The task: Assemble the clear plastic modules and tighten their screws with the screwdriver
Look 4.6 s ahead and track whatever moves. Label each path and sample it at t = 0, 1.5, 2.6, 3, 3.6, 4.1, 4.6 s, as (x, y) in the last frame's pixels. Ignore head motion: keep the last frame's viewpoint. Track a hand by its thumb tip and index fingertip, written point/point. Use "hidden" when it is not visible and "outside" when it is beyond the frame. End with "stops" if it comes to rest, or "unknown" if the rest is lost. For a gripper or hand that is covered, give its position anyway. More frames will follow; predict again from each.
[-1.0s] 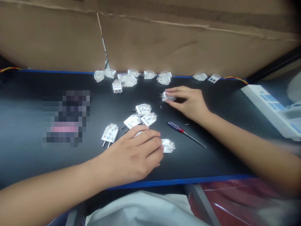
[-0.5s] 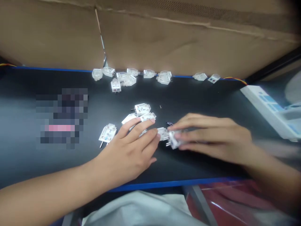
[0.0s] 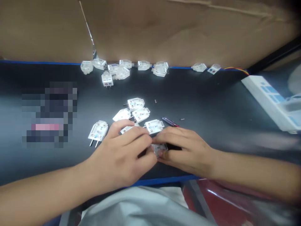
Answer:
small metal screw: (182, 119) (182, 116) (190, 109) (193, 107) (159, 150) hidden hidden
left hand: (151, 151)/(148, 157) (144, 148)/(143, 157) (141, 144)/(139, 157) (141, 144)/(139, 156) (153, 146)/(145, 154) (153, 149)/(148, 153) (154, 147)/(146, 151)
right hand: (157, 153)/(154, 155) (184, 117)/(181, 121) (195, 110)/(189, 110) (195, 108)/(186, 104) (162, 153)/(159, 160) (161, 151)/(162, 156) (159, 146)/(157, 151)

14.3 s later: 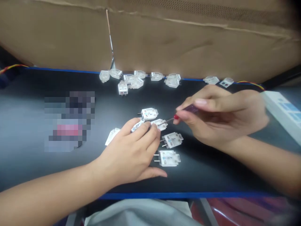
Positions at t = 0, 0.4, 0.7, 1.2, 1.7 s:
purple and red screwdriver: (174, 118) (173, 117) (172, 116) (178, 110) (158, 102)
left hand: (174, 174)/(157, 133) (175, 169)/(157, 135) (173, 166)/(157, 134) (173, 177)/(158, 134) (168, 164)/(150, 127)

